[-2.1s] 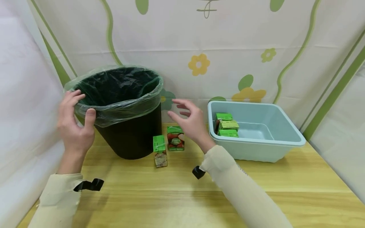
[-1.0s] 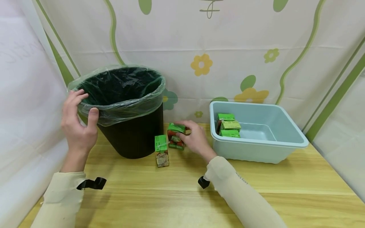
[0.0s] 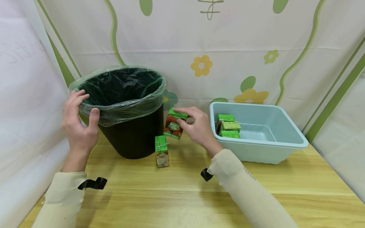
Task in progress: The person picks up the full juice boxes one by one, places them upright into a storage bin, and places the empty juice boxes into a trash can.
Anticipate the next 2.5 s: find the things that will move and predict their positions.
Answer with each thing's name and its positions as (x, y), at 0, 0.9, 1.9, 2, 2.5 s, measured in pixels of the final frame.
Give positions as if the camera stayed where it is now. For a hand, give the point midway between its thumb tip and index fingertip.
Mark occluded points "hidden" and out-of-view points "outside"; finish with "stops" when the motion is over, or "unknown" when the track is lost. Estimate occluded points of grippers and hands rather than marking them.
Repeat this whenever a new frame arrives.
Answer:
red and green juice box: (175, 124) (172, 108) (165, 91) (164, 88) (155, 75)
right hand: (175, 115) (176, 99) (174, 74) (174, 71) (169, 59)

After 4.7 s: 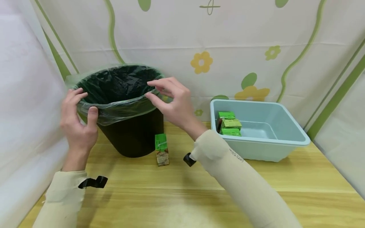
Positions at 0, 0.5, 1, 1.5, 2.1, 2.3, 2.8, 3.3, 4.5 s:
green-topped juice box: (162, 149) (162, 149) (162, 149) (162, 150) (165, 145) (165, 140) (167, 137) (168, 131) (169, 95)
right hand: (146, 90) (160, 123) (158, 146) (157, 149) (160, 142) (161, 137) (163, 128) (164, 118) (170, 86)

